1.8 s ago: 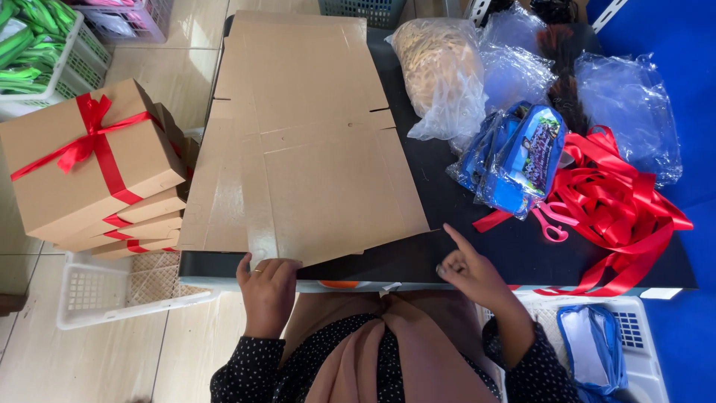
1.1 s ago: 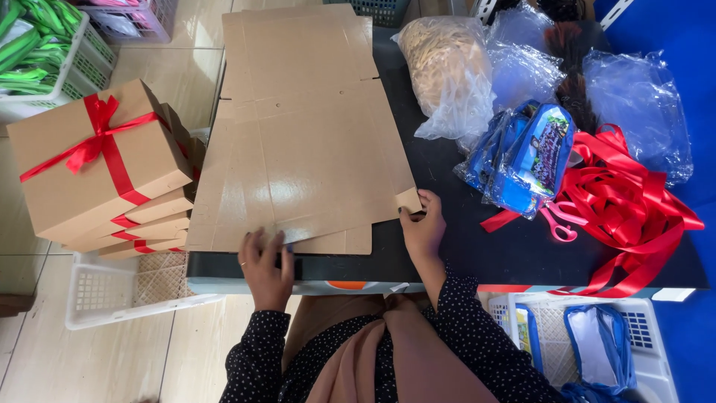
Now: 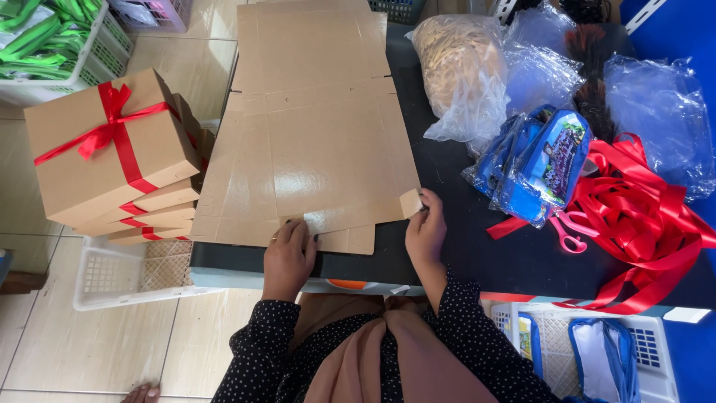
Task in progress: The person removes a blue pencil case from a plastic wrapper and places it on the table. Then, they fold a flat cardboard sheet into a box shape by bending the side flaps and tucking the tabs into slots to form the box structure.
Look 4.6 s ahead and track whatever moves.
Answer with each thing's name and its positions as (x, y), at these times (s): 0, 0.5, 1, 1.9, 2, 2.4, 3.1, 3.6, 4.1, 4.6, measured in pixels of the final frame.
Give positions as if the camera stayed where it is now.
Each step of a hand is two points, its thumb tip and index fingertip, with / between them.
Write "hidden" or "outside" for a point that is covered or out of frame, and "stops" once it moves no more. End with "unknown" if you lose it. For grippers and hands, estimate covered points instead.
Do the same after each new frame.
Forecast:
brown cardboard box sheet: (320, 105) (330, 112) (323, 129) (321, 133) (320, 132) (322, 132) (317, 126) (314, 129) (314, 132) (311, 139)
left hand: (312, 237)/(306, 225) (240, 243)/(235, 231) (255, 264)/(252, 259) (271, 244)/(266, 235) (292, 259)/(268, 217) (282, 211)/(276, 206) (289, 218)/(284, 159) (291, 219)/(283, 158) (253, 230)/(232, 189) (182, 271)/(192, 263)
right hand: (424, 212)/(424, 192) (421, 226)/(420, 222) (399, 225)/(418, 209) (351, 219)/(374, 188) (356, 210)/(374, 189) (371, 204)/(367, 193) (360, 208)/(358, 135) (364, 255)/(365, 182) (417, 223)/(425, 172) (388, 230)/(394, 204)

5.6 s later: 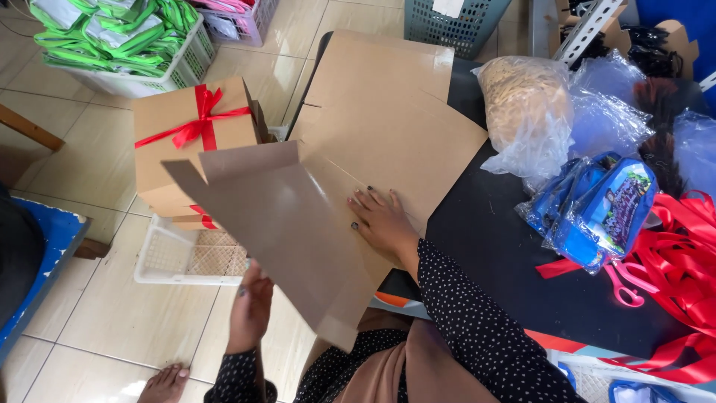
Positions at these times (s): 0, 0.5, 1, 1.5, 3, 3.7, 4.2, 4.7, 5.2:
brown cardboard box sheet: (338, 188) (381, 149) (378, 148) (383, 155) (371, 155) (337, 193) (335, 201) (360, 191) (331, 212)
left hand: (254, 287)/(261, 257) (394, 188)/(384, 153) (382, 196)/(367, 171) (342, 174)/(326, 153) (314, 169)/(307, 155) (177, 291)/(153, 278) (371, 266)/(349, 225) (408, 256)/(391, 211) (387, 321)/(400, 290)
right hand: (355, 222)/(348, 200) (442, 193)/(438, 182) (381, 222)/(388, 187) (376, 246)/(387, 209) (401, 185)/(415, 193) (379, 211)/(396, 188) (433, 185)/(446, 172) (423, 217)/(421, 181) (363, 271)/(351, 245)

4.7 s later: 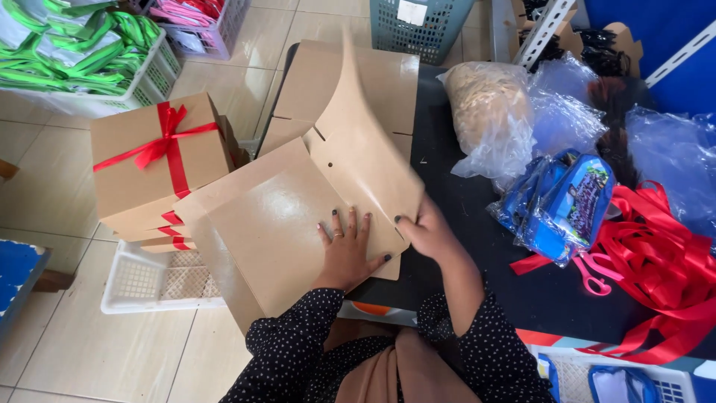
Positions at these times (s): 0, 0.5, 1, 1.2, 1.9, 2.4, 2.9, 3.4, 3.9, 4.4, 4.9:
brown cardboard box sheet: (336, 196) (307, 218) (314, 206) (315, 202) (342, 196) (384, 205) (322, 196) (318, 193) (318, 190) (318, 188) (323, 186)
left hand: (387, 257)/(368, 213) (369, 323)/(380, 291) (365, 211)/(370, 182) (365, 187)/(362, 163) (152, 230)/(142, 205) (264, 307)/(235, 284) (243, 235)/(214, 200) (348, 278)/(361, 260) (352, 268)/(360, 254) (376, 257)/(379, 240) (391, 287)/(388, 244)
right hand: (399, 217)/(394, 181) (343, 276)/(330, 250) (354, 270)/(330, 242) (351, 272)/(332, 244) (401, 210)/(393, 201) (496, 206)/(494, 200) (404, 263)/(383, 274) (407, 308)/(398, 267) (418, 269)/(407, 258) (418, 233)/(414, 234) (381, 274)/(381, 240)

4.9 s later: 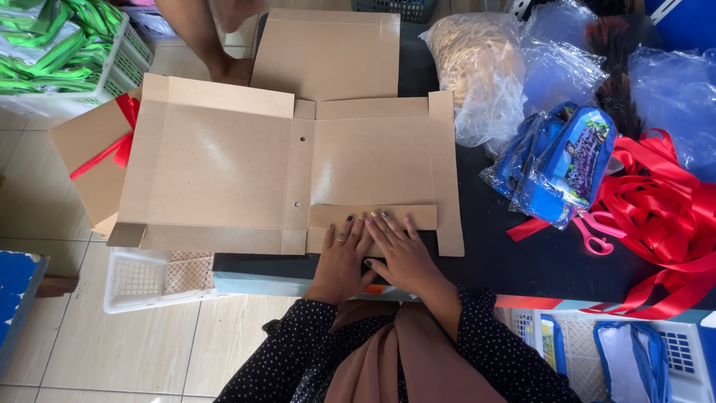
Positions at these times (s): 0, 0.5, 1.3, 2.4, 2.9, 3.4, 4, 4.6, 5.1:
brown cardboard box sheet: (300, 171) (299, 177) (297, 192) (277, 184) (277, 175) (277, 173) (275, 176) (270, 185) (335, 135)
left hand: (380, 269)/(375, 226) (319, 269)/(321, 220) (294, 234)/(296, 232) (292, 246)/(293, 243) (360, 269)/(362, 256) (362, 261)/(364, 259) (359, 270)/(361, 267) (317, 300)/(319, 299) (277, 247)/(295, 236)
right hand: (369, 257)/(367, 222) (417, 255)/(446, 209) (425, 235)/(437, 244) (395, 284)/(394, 255) (408, 299)/(406, 269) (405, 277)/(401, 269) (411, 243)/(423, 226) (429, 207)/(430, 201) (427, 242)/(427, 231)

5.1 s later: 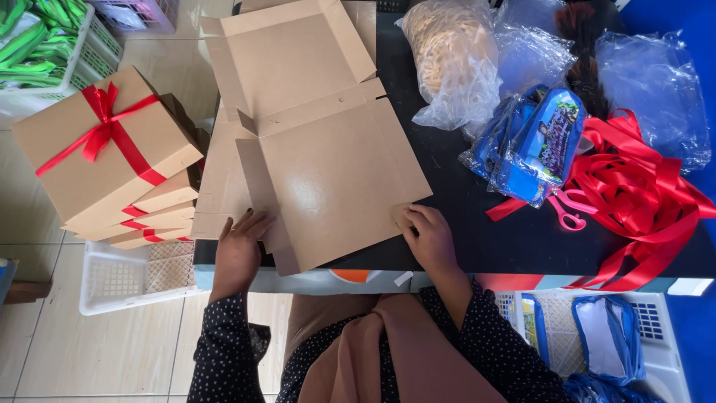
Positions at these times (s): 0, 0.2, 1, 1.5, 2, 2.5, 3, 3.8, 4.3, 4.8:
brown cardboard box sheet: (310, 116) (310, 112) (305, 115) (303, 113) (303, 114) (302, 114) (300, 112) stops
left hand: (256, 233)/(274, 221) (288, 242)/(287, 222) (326, 252)/(330, 233) (298, 225)/(299, 201) (306, 234)/(302, 211) (282, 265)/(277, 236) (373, 239)/(352, 200) (354, 230)/(349, 206) (348, 231)/(346, 195) (361, 248)/(341, 196)
right hand: (406, 222)/(407, 211) (392, 234)/(403, 212) (389, 236)/(379, 217) (379, 202)/(376, 177) (385, 204)/(392, 188) (401, 216)/(412, 193) (372, 210)/(381, 175) (336, 201)/(345, 181) (332, 139)/(343, 111) (336, 205)/(348, 175)

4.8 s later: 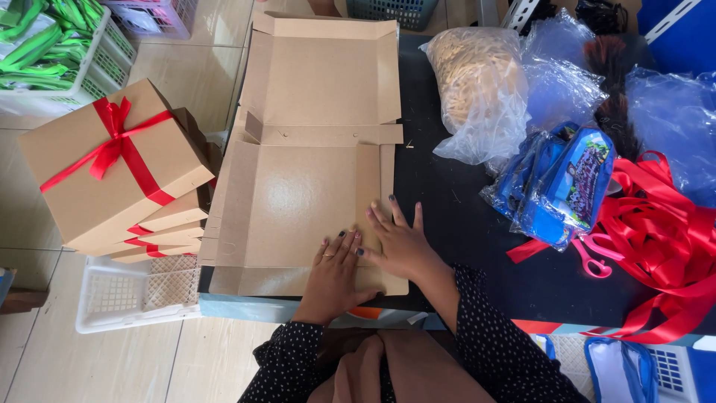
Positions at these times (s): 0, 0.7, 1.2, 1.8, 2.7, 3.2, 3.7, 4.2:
brown cardboard box sheet: (320, 141) (320, 148) (323, 153) (324, 165) stops
left hand: (378, 290)/(360, 234) (369, 306)/(363, 260) (392, 303)/(397, 296) (372, 303)/(366, 305) (353, 325)/(347, 323) (347, 293)/(344, 296) (341, 294)/(343, 292) (341, 296)/(344, 293)
right hand: (356, 247)/(369, 213) (380, 265)/(389, 231) (401, 259)/(403, 267) (385, 287)/(392, 288) (381, 284)/(380, 288) (361, 296)/(357, 295) stops

